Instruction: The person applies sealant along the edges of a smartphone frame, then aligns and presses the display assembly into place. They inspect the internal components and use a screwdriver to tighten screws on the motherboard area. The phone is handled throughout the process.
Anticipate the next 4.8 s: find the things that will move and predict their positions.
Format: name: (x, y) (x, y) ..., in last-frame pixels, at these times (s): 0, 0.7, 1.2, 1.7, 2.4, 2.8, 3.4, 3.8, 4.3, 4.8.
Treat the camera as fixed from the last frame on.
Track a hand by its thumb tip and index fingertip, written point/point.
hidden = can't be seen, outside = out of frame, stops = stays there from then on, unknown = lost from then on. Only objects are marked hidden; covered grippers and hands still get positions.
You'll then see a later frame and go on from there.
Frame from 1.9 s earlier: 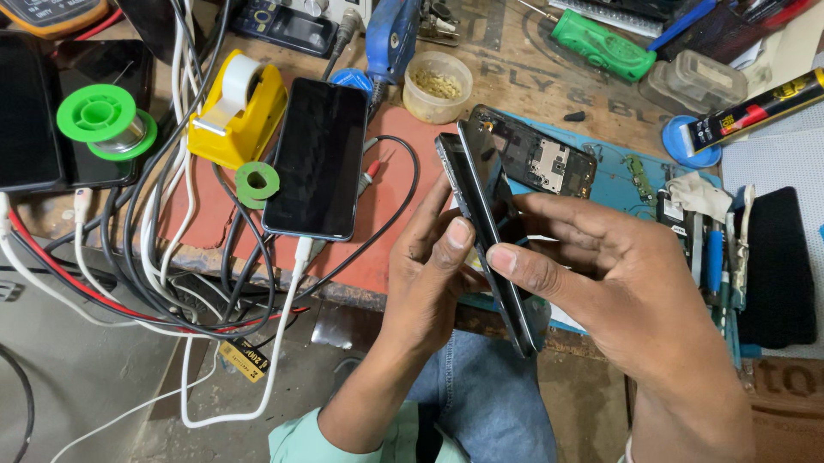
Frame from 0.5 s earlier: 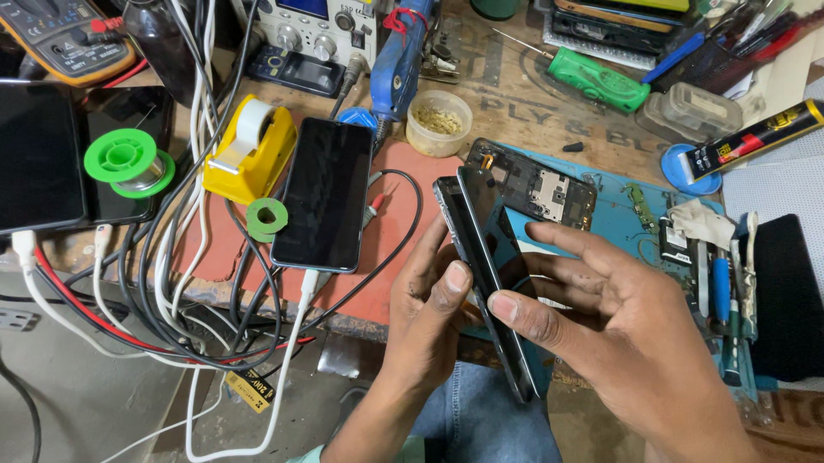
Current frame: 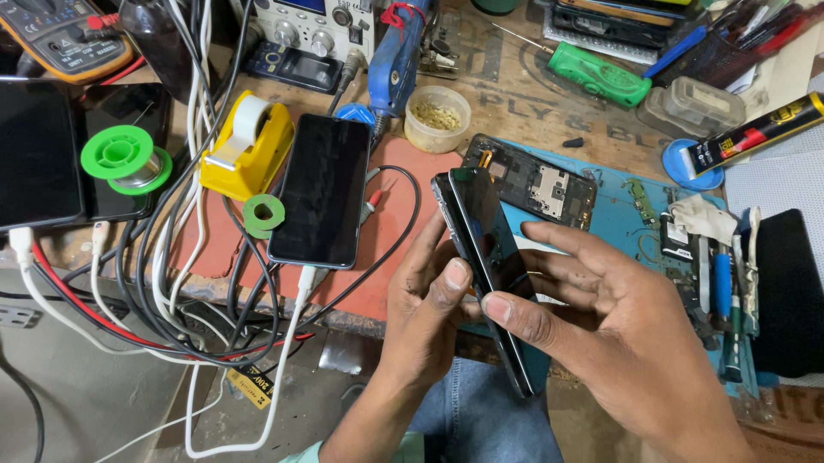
black smartphone with open back: (489, 280) (485, 278) (486, 279) (485, 281) (461, 268) (462, 243) (503, 264) (502, 267) (512, 260) (509, 263)
left hand: (457, 267)/(456, 203) (454, 270)/(455, 207) (459, 275)/(455, 207) (457, 276)/(456, 205) (398, 240)/(463, 214) (401, 235)/(436, 200) (471, 271)/(459, 236) (467, 273)/(457, 237) (483, 257)/(468, 222) (482, 261)/(465, 228)
right hand: (502, 307)/(532, 238) (498, 310)/(518, 240) (493, 311)/(501, 249) (491, 314)/(504, 251) (618, 284)/(581, 254) (553, 336)/(533, 296) (594, 326)/(614, 295) (597, 337)/(610, 310) (585, 330)/(588, 307) (583, 342)/(586, 328)

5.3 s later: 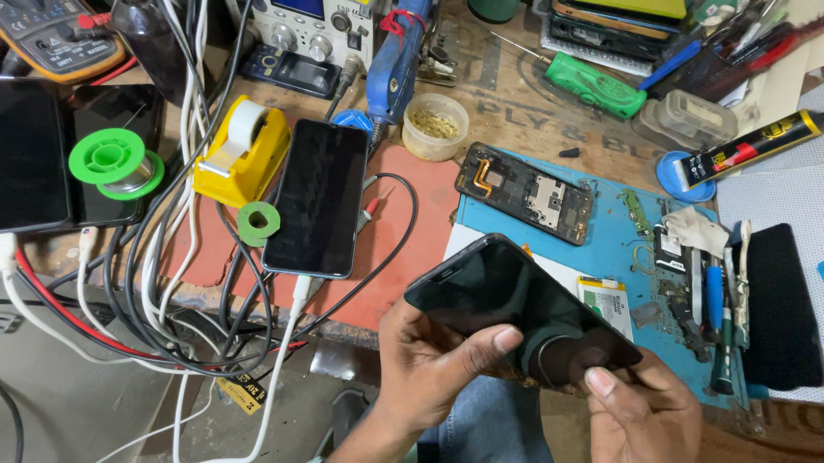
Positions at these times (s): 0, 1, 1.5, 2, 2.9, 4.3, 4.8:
black smartphone with open back: (523, 313) (600, 437) (594, 421) (590, 422) (578, 442) (595, 412) (579, 430)
left hand: (506, 337)/(494, 287) outside/(589, 429) (564, 456)/(555, 403) (556, 462)/(553, 413) outside/(585, 412) (576, 425)/(548, 373) (583, 437)/(563, 386)
right hand: (602, 376)/(598, 347) (644, 446)/(658, 403) (661, 443)/(638, 391) (649, 428)/(638, 391) (601, 451)/(597, 408) (679, 422)/(677, 404) (642, 454)/(640, 438)

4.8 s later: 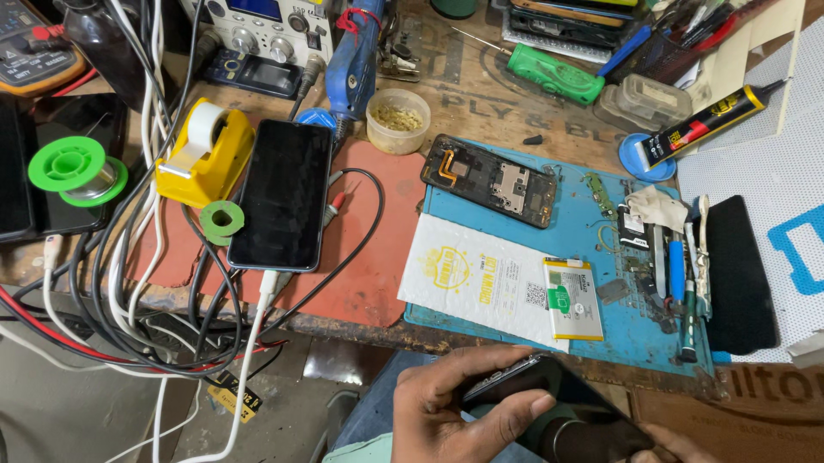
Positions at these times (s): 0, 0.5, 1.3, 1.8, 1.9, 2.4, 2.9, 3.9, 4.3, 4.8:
black smartphone with open back: (560, 412) (577, 443) (569, 379) (549, 337) (547, 340) (548, 344) (552, 347) (556, 355) (558, 355) (566, 352)
left hand: (542, 405)/(525, 358) outside/(516, 447) (488, 342)/(547, 344) (461, 316)/(530, 296) (462, 320)/(531, 297) (461, 322)/(539, 298) (468, 333)/(555, 295) (483, 350)/(558, 307) (490, 358)/(548, 300) (531, 415)/(536, 315)
right hand: (630, 436)/(628, 421) outside/(628, 453) (719, 382)/(768, 340) (596, 346)/(653, 245) (570, 333)/(622, 250) (567, 343)/(621, 248) (560, 333)/(607, 241) (567, 344)/(631, 243) (563, 348)/(628, 248) (604, 322)/(643, 259)

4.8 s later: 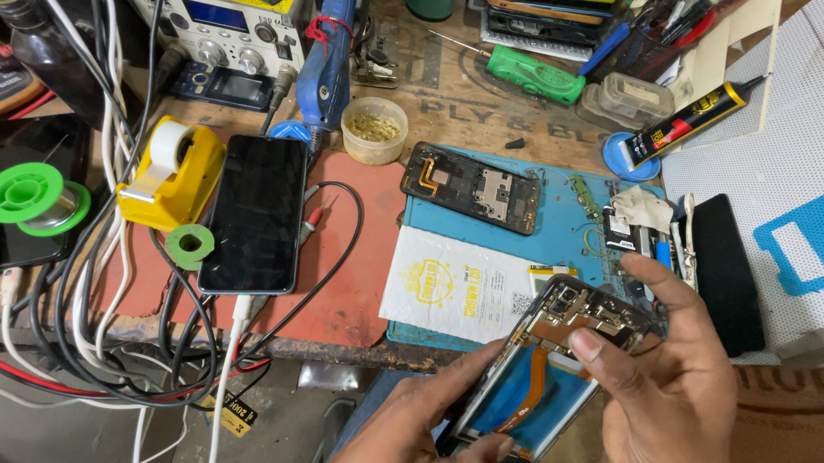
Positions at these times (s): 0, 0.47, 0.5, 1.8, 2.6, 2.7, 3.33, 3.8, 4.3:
black smartphone with open back: (543, 373) (545, 378) (541, 380) (503, 382) (439, 332) (439, 323) (443, 313) (426, 307) (422, 334)
white phone battery with green tab: (548, 274) (548, 274) (548, 274) (548, 274) (548, 274) (548, 274) (583, 292) (465, 379) (417, 382)
left hand: (509, 443)/(512, 334) (514, 406)/(503, 346) (513, 403)/(502, 346) (460, 408)/(459, 367) (420, 318)/(419, 325) (420, 309)/(418, 320) (425, 296)/(422, 311) (410, 296)/(412, 301) (391, 335)/(417, 283)
right hand: (581, 341)/(620, 271) (572, 356)/(615, 286) (570, 357)/(614, 287) (494, 394)/(506, 349) (538, 328)/(604, 306) (535, 328)/(608, 298) (590, 325)/(663, 308) (481, 408)/(562, 355) (433, 421)/(479, 359)

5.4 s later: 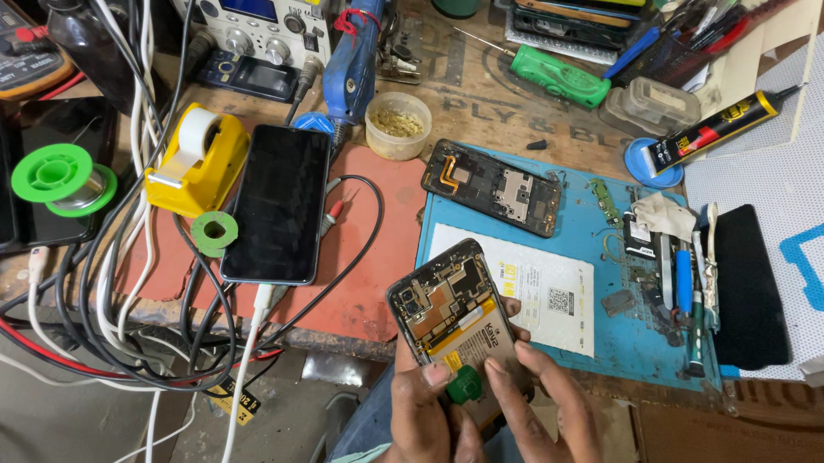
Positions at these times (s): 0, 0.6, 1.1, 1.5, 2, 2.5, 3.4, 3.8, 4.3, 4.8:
black smartphone with open back: (463, 338) (461, 336) (465, 336) (468, 340) (498, 347) (518, 370) (525, 381) (529, 387) (468, 346) (370, 317)
white phone battery with green tab: (479, 365) (476, 363) (480, 363) (474, 364) (499, 371) (508, 390) (514, 402) (518, 406) (482, 368) (393, 333)
left hand: (435, 363)/(470, 288) (451, 350)/(460, 288) (452, 349)/(464, 289) (456, 348)/(461, 296) (490, 370)/(483, 343) (500, 415)/(490, 356) (501, 426)/(498, 357) (506, 433)/(503, 370) (475, 369)/(456, 324) (378, 331)/(332, 271)
right hand: (495, 407)/(494, 369) (494, 400)/(489, 365) (491, 391)/(500, 356) (515, 392)/(509, 351) (526, 403)/(517, 374) (563, 384)/(569, 317) (567, 392)/(555, 333) (560, 392)/(556, 345) (564, 362)/(604, 304) (550, 370)/(552, 312)

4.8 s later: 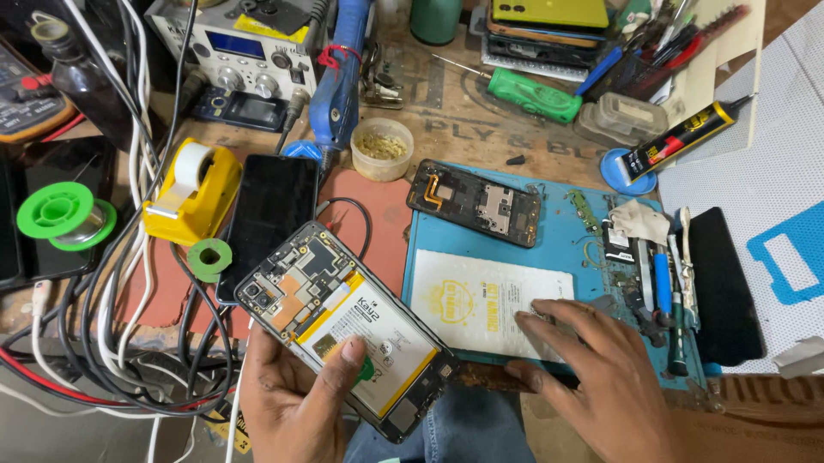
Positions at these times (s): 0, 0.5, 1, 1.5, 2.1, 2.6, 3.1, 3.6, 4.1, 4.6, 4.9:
black smartphone with open back: (348, 331) (317, 339) (306, 334) (438, 325) (474, 303) (457, 307) (457, 307) (453, 309) stops
white phone battery with green tab: (368, 345) (341, 355) (330, 350) (459, 339) (494, 311) (473, 311) (471, 308) (469, 310) (469, 311) (462, 320) (462, 320)
white pouch with yellow print: (492, 305) (489, 316) (574, 238) (461, 307) stops
black and silver motherboard cover: (498, 208) (498, 208) (498, 208) (498, 208) (498, 208) (498, 208) (501, 207) (498, 202) (523, 171) (415, 273) (409, 287)
left hand: (355, 343)/(310, 288) (327, 349)/(266, 282) (318, 348)/(261, 293) (454, 342)/(422, 299) (429, 346)/(373, 266) (438, 345)/(398, 239) (436, 341)/(402, 249) (434, 341)/(398, 254) (431, 344)/(391, 257) (424, 353)/(345, 280) (408, 349)/(346, 312)
right hand: (529, 374)/(529, 318) (546, 384)/(532, 346) (628, 311)/(629, 294) (471, 421)/(513, 359) (501, 362)/(513, 310) (477, 357)/(484, 287) (493, 206)/(523, 191) (490, 186)/(516, 167) (542, 163)/(542, 151) (436, 264)/(432, 236) (431, 274)/(421, 243)

